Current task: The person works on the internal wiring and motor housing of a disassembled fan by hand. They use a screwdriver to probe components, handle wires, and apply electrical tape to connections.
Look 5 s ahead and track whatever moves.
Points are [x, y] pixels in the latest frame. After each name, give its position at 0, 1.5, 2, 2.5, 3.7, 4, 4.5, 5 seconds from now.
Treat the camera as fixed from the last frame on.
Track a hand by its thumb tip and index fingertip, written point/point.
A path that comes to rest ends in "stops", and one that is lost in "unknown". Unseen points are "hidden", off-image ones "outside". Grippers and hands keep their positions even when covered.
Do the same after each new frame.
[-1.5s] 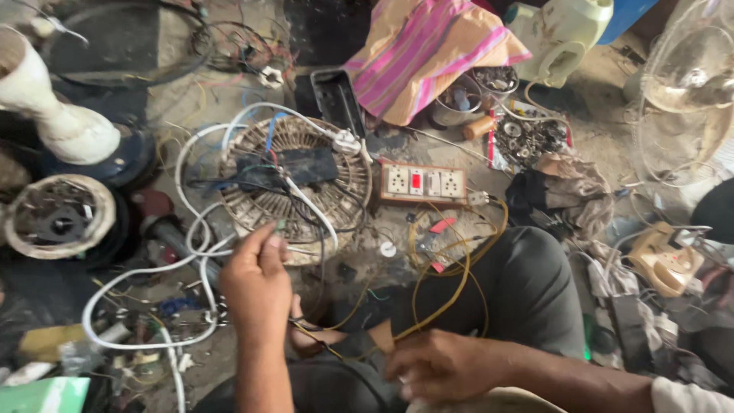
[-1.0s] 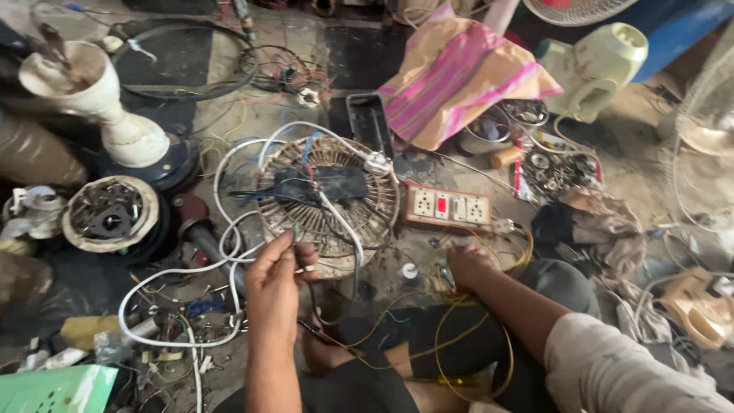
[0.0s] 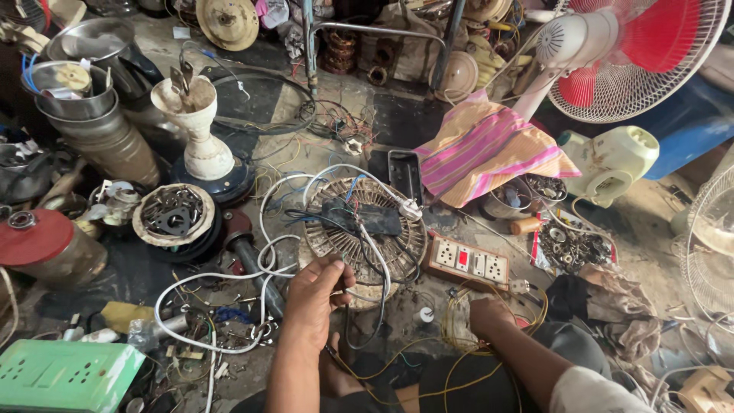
red-handled wire stripper: [516, 321] hidden hidden hidden [406, 283] [406, 283] [410, 286] [416, 288]
left hand: [338, 264]/[341, 260] [340, 257]/[338, 249] [336, 258]/[341, 254] [339, 255]/[340, 254] [374, 274]/[370, 271] [371, 271]/[370, 264] [379, 272]/[382, 271] [392, 268]/[395, 270]

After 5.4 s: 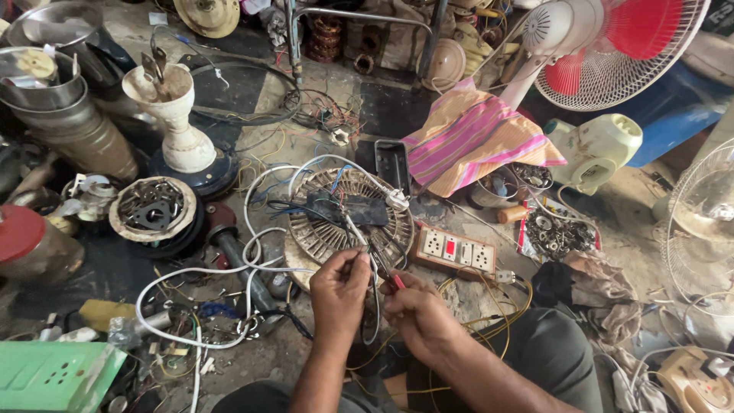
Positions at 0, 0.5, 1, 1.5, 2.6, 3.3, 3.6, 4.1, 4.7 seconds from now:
red-handled wire stripper: [391, 279] [500, 240] [382, 267] [381, 266] [388, 268] [394, 272] [393, 271] [565, 173] [567, 355]
white and black fan motor leads: [365, 243] [365, 251] [363, 247] [361, 246] [364, 246] [365, 247] [362, 246] [366, 251] [371, 261]
left hand: [367, 257]/[369, 253] [344, 259]/[347, 252] [347, 262]/[347, 255] [351, 264]/[353, 258] [353, 265]/[354, 260] [360, 271]/[355, 260] [364, 269]/[359, 259] [345, 262]/[344, 255] [364, 274]/[360, 264]
right hand: [389, 304]/[386, 283] [485, 258]/[487, 237] [386, 295]/[385, 233] [391, 290]/[389, 235] [398, 296]/[392, 241] [407, 295]/[395, 248] [403, 297]/[399, 256] [531, 199]/[535, 189] [488, 321]/[489, 288]

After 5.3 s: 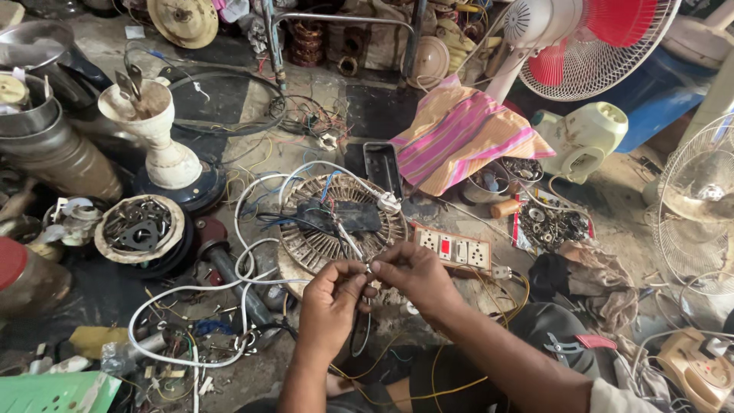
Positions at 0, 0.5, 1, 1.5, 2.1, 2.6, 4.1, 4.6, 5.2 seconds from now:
left hand: [363, 277]/[365, 269] [363, 266]/[352, 241] [363, 267]/[361, 249] [360, 265]/[359, 256] [353, 259]/[357, 261] [350, 260]/[346, 262] [354, 284]/[346, 277] [357, 284]/[352, 279] [359, 288]/[356, 282]
right hand: [375, 265]/[378, 264] [374, 251]/[370, 252] [368, 257]/[363, 251] [370, 259]/[366, 251] [368, 265]/[369, 260] [365, 267]/[363, 257] [370, 287]/[364, 279] [369, 286]/[365, 279] [369, 287]/[373, 281]

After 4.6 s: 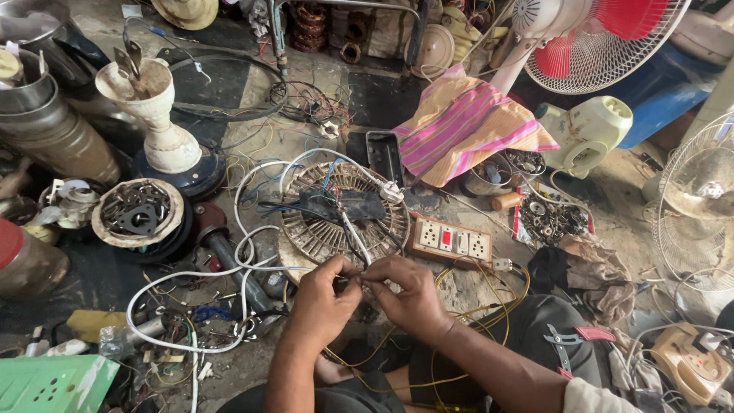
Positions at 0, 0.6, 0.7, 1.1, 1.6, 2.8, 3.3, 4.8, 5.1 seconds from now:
left hand: [358, 282]/[353, 276] [361, 286]/[358, 280] [367, 286]/[362, 278] [368, 280]/[363, 271] [366, 276]/[363, 269] [356, 267]/[353, 268] [359, 281]/[354, 281] stops
right hand: [371, 284]/[367, 277] [371, 286]/[375, 280] [374, 282]/[379, 277] [380, 271]/[380, 278] [388, 265]/[388, 252] [370, 277]/[370, 269] [372, 290]/[370, 277] [384, 280]/[383, 268] [376, 272]/[371, 272]

